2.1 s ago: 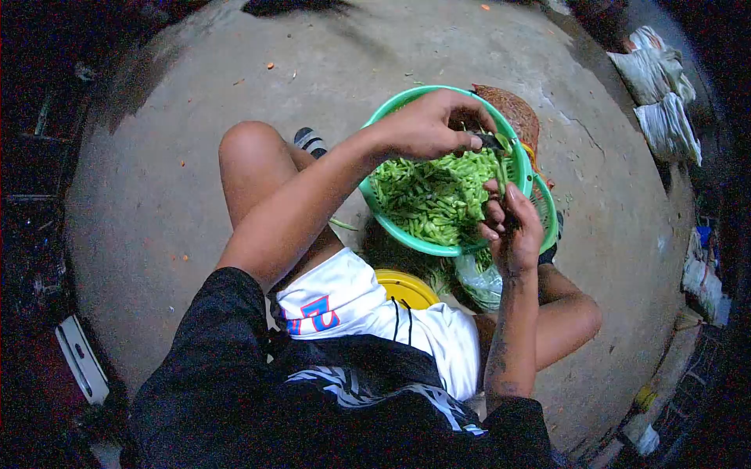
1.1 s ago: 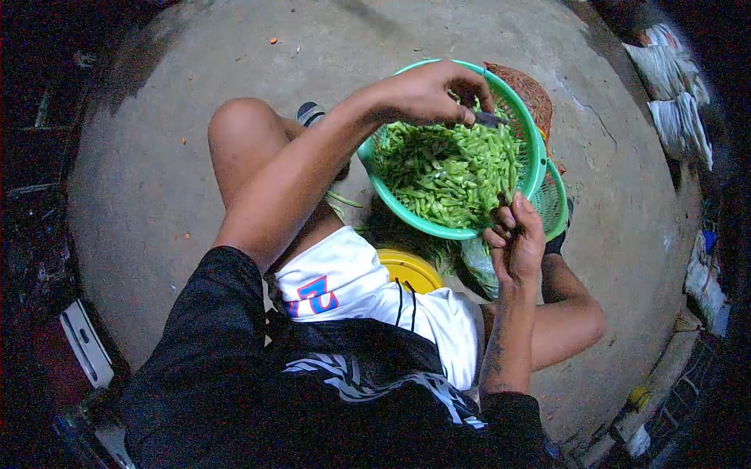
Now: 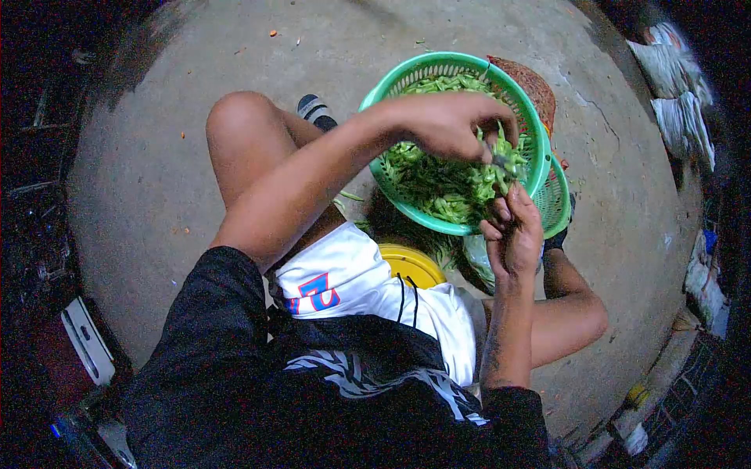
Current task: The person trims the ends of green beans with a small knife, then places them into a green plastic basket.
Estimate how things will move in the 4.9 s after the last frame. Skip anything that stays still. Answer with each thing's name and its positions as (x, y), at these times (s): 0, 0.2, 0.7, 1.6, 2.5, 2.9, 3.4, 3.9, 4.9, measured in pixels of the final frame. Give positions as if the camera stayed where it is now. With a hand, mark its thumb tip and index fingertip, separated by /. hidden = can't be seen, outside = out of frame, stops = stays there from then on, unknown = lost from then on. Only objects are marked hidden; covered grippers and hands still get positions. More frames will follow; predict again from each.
small knife with yellow handle: (498, 161) (493, 151) (501, 152) (504, 177) (494, 153) (494, 133) (494, 156) (487, 145) (494, 169)
left hand: (485, 156)/(510, 143) (484, 152)/(504, 143) (483, 152)/(502, 135) (487, 173)/(509, 156) (486, 158)/(508, 146) (481, 141)/(499, 127) (475, 154)/(492, 140) (474, 143)/(497, 131) (480, 170)/(504, 154)
right hand: (516, 188)/(509, 188) (516, 186)/(509, 190) (537, 188)/(517, 175) (517, 187)/(507, 182) (512, 189)/(513, 178) (514, 181)/(491, 169) (512, 190)/(492, 194) (515, 191)/(498, 194) (511, 188)/(492, 188)

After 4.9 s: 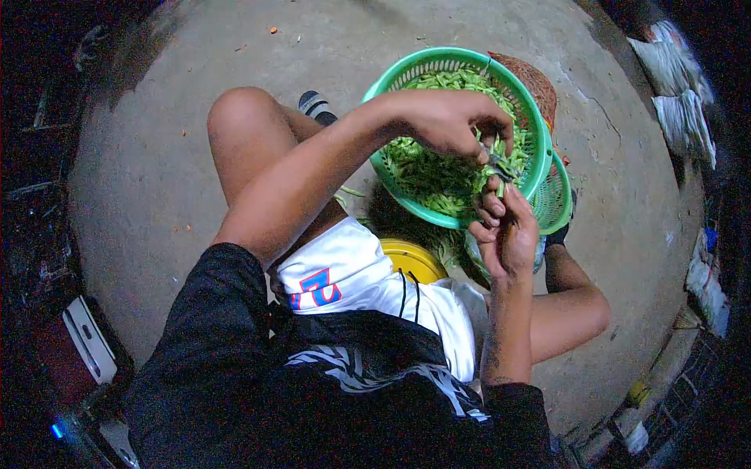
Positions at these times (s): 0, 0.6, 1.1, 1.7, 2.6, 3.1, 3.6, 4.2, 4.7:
small knife with yellow handle: (495, 163) (490, 135) (497, 169) (493, 143) (467, 106) (491, 114) (503, 98) stops
handful of green beans: (501, 185) (501, 173) (506, 182) (513, 172) hidden hidden hidden hidden hidden
left hand: (482, 164)/(505, 148) (476, 135)/(500, 121) (481, 169)/(507, 154) (482, 148)/(505, 133) (446, 108)/(472, 86) (463, 115)/(501, 97) (475, 94)/(508, 82) stops
right hand: (512, 183)/(494, 183) (512, 184)/(498, 183) (513, 187)/(506, 186) (516, 189)/(514, 187) (575, 162)/(584, 147) (543, 179)/(545, 180) (532, 180)/(537, 179) (530, 163)/(534, 158) (522, 168)/(523, 155)

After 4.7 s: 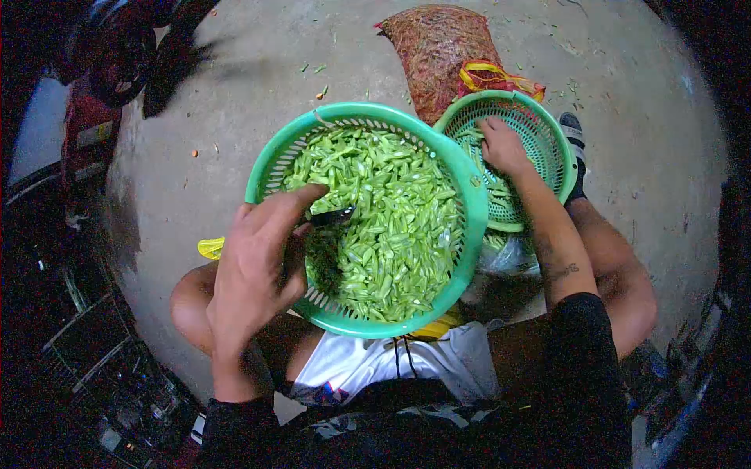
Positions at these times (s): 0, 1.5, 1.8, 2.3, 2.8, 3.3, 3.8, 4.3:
small knife with yellow handle: (325, 218) (349, 293) (336, 291) (342, 292) (316, 276) (344, 293) (319, 274) (361, 314)
handful of green beans: (482, 141) (395, 307) (387, 300) (400, 296) (399, 297) (395, 299) (398, 296) (395, 308)
left hand: (291, 246)/(316, 193) (335, 302)/(340, 275) (327, 303)/(328, 273) (331, 303)/(336, 274) (315, 290)/(322, 264) (328, 301)/(335, 274) (318, 288)/(322, 264) (342, 319)/(355, 294)
right hand: (489, 141)/(481, 125) (405, 312)/(390, 301) (408, 313)/(393, 309) (422, 307)/(403, 307) (422, 308)/(404, 311) (413, 309)/(399, 308) (418, 308)/(401, 306) (406, 311)/(392, 308)

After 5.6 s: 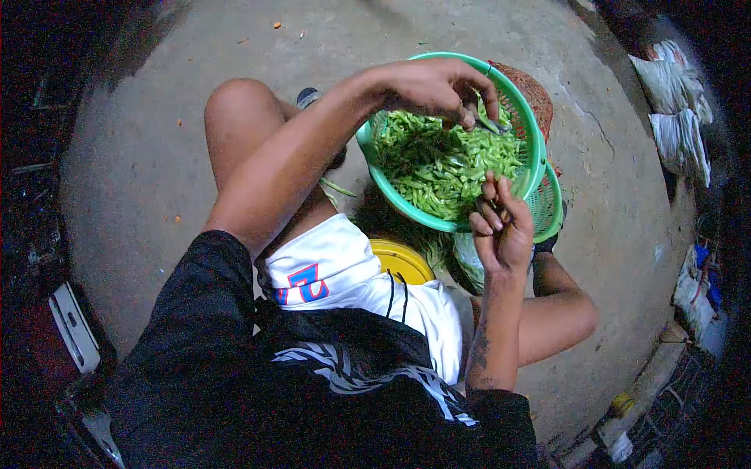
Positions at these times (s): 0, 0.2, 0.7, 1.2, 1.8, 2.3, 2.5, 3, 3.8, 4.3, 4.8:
small knife with yellow handle: (485, 124) (486, 136) (486, 138) (484, 141) (487, 142) (485, 118) (493, 163) (485, 133) (493, 166) (493, 163) (489, 143)
handful of green beans: (496, 188) (498, 192) (495, 188) (497, 182) (500, 183) (501, 180) (501, 190) (502, 183) (504, 193) (508, 191) (509, 179)
left hand: (472, 130)/(493, 122) (470, 141)/(491, 133) (470, 142)/(493, 138) (470, 140)/(492, 128) (470, 145)/(493, 134) (472, 126)/(491, 113) (477, 160)/(500, 147) (476, 140)/(496, 128) (479, 168)/(500, 154) (478, 151)/(501, 137) (482, 149)/(502, 134)
right hand: (508, 182)/(494, 172) (517, 179)/(491, 161) (510, 187)/(483, 181) (508, 194)/(494, 187) (509, 195)/(498, 191) (510, 194)/(499, 188) (508, 192)/(495, 186) (507, 191)/(498, 186) (507, 194)/(495, 189) (508, 191)/(499, 184) (508, 193)/(501, 186)

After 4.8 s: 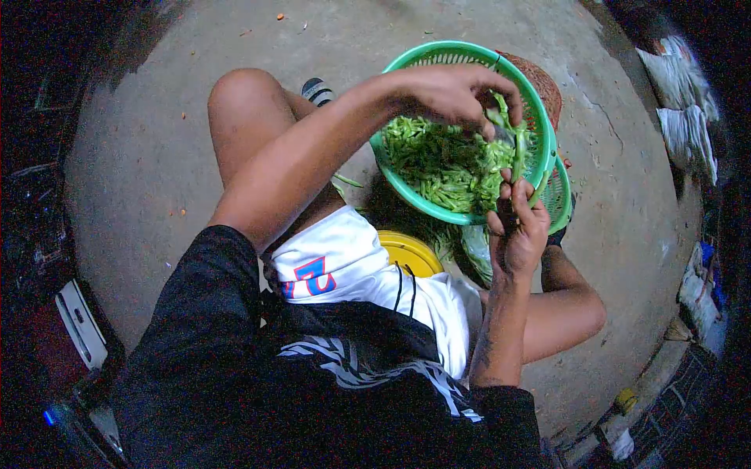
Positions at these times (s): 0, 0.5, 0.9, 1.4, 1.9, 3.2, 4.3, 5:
small knife with yellow handle: (500, 134) (512, 145) (512, 148) (500, 128) (502, 134) (501, 138) (499, 137) (503, 146)
handful of green beans: (520, 171) (528, 178) (531, 183) (527, 181) (527, 181) (505, 180) (508, 178) (508, 173)
left hand: (493, 141)/(514, 125) (501, 153)/(519, 141) (498, 146)/(518, 128) (487, 135)/(510, 123) (489, 142)/(516, 128) (488, 138)/(511, 128) (487, 141)/(510, 127) (482, 140)/(504, 131)

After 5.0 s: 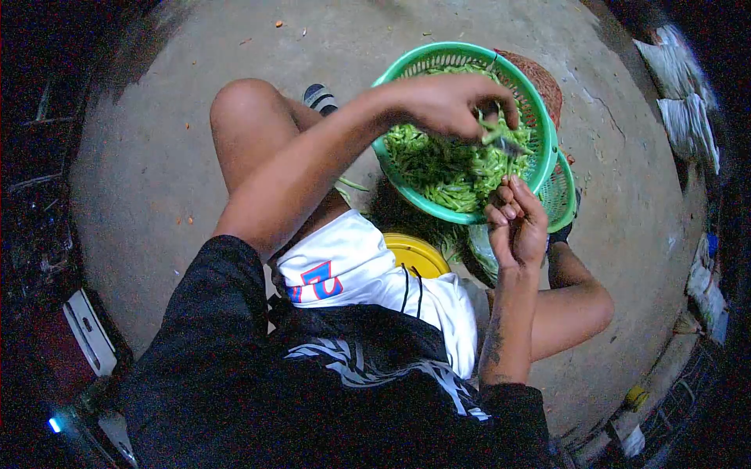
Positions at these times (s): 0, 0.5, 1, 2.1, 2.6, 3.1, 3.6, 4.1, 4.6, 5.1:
small knife with yellow handle: (503, 144) (502, 167) (510, 129) (508, 103) (503, 100) (505, 102) (518, 98) (504, 124) (493, 120) (500, 152)
handful of green beans: hidden hidden hidden (536, 178) (533, 169) (556, 150) (607, 139) (516, 160) (513, 171) (517, 180)
left hand: (482, 139)/(503, 129) (485, 167)/(511, 156) (490, 138)/(512, 126) (482, 100)/(516, 90) (478, 91)/(507, 86) (474, 99)/(516, 86) (500, 92)/(516, 75) (494, 129)/(506, 113) (484, 124)/(497, 113) (486, 155)/(504, 140)
right hand: (519, 183)/(508, 177) (522, 183)/(511, 178) (528, 174)/(515, 170) (543, 176)/(545, 178) (545, 165)/(550, 170) (549, 142)/(557, 146) (605, 133)/(598, 135) (524, 167)/(512, 166) (522, 179)/(515, 181) (520, 180)/(514, 181)

